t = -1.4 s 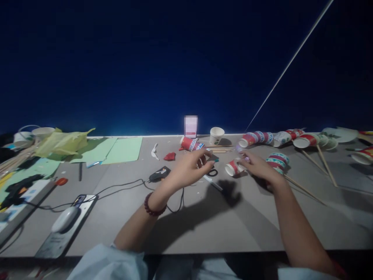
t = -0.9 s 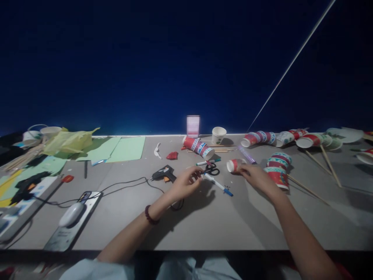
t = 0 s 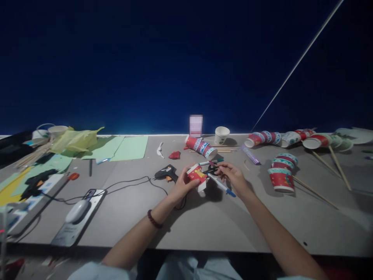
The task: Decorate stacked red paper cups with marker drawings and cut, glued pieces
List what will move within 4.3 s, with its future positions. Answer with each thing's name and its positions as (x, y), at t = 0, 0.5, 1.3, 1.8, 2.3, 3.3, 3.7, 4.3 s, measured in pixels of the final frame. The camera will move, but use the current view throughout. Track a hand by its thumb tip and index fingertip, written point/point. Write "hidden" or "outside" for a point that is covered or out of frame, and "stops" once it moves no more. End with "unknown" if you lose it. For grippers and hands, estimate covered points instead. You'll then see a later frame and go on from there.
cut red paper cup with yellow print: (197, 176) (211, 198) (185, 166) (188, 169) stops
black-handled scissors: (213, 169) (208, 170) (221, 173) (216, 185) stops
left hand: (200, 181)/(196, 166) (210, 207)/(213, 185) (186, 169)/(178, 157) (191, 173)/(184, 159) (192, 172)/(184, 159) (191, 173)/(185, 161) stops
right hand: (220, 167)/(217, 166) (220, 171)/(211, 168) (216, 182)/(222, 178) (211, 193)/(216, 188) (210, 192)/(216, 188) stops

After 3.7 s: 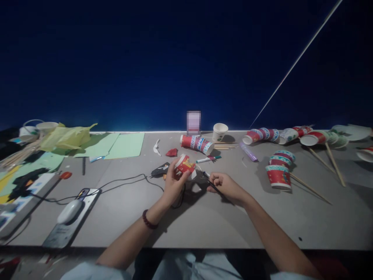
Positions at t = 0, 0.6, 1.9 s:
cut red paper cup with yellow print: (185, 166) (186, 167) (194, 174)
black-handled scissors: (212, 184) (211, 184) (216, 170)
left hand: (188, 171)/(181, 159) (189, 172)/(183, 160) (196, 184)/(198, 170)
right hand: (204, 190)/(214, 185) (204, 191)/(213, 187) (206, 181)/(210, 177)

